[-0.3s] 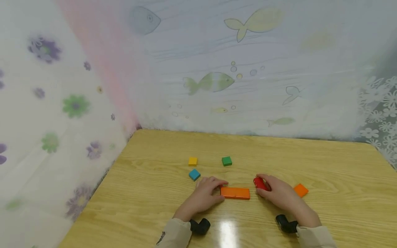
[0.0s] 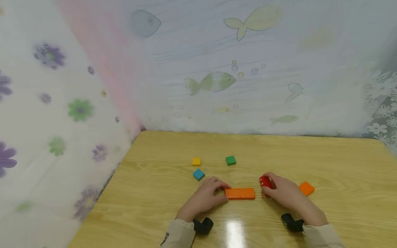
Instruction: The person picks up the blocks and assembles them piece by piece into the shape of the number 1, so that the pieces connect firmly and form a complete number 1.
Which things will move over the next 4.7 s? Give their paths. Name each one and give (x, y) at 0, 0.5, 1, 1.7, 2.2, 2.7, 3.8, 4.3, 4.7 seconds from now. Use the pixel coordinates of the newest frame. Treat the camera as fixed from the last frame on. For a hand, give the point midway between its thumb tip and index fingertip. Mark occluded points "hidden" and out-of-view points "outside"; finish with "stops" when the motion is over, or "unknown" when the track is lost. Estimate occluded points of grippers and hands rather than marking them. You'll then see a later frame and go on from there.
long orange block: (240, 194) (241, 205) (240, 212) stops
red block: (266, 183) (266, 185) (262, 187) (249, 190) (243, 194) (242, 195) stops
left hand: (228, 194) (229, 205) (228, 209) (230, 212) stops
right hand: (259, 183) (259, 181) (256, 183) (244, 188) (237, 192) stops

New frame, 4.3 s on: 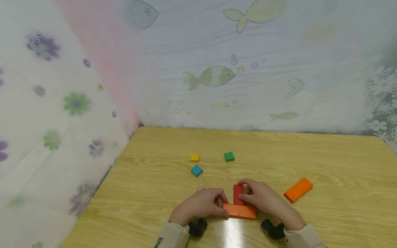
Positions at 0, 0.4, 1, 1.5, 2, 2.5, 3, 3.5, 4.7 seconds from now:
right hand: (235, 191) (235, 191) (239, 186) (250, 180) (263, 174) (280, 172) (290, 171) (299, 173) (288, 175)

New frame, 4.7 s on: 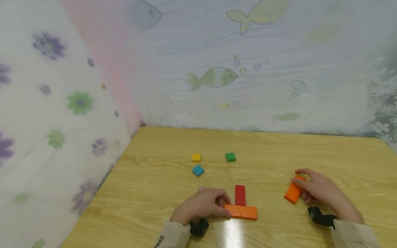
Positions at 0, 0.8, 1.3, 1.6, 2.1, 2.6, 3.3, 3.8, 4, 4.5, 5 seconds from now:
long orange block: (295, 189) (286, 186) (281, 185) (272, 181) (262, 175) (254, 169) (252, 170) (250, 170) (248, 171) (247, 172) (245, 172)
right hand: (289, 176) (277, 177) (274, 175) (266, 172) (257, 166) (250, 161) (249, 162) (246, 163) stops

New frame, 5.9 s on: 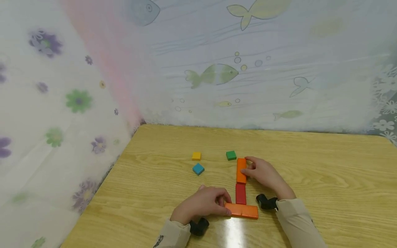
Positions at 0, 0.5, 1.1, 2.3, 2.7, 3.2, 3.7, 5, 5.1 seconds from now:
right hand: (241, 163) (239, 164) (239, 165) (239, 164) (241, 162) (242, 157) (238, 153) (231, 153) (230, 154)

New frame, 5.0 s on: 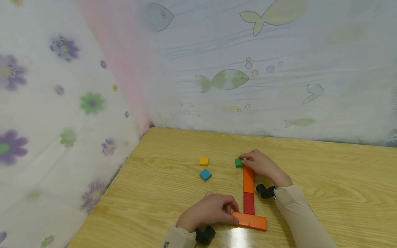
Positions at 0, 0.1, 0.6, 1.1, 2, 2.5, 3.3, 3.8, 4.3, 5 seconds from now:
small green block: (239, 163) (239, 162) (240, 163) (246, 160) (250, 160) stops
right hand: (239, 159) (238, 160) (237, 162) (244, 157) (249, 157) (249, 158) stops

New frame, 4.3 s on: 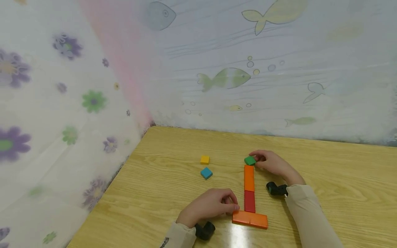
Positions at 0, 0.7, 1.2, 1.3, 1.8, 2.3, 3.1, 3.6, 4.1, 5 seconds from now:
small blue block: (207, 173) (207, 173) (207, 173) (207, 173) (206, 173) (208, 175) (211, 180) (215, 177) (221, 173) (226, 166)
left hand: (236, 206) (227, 189) (212, 174) (210, 173) (207, 171) (209, 175) (210, 179) (214, 177) (219, 172) (224, 166)

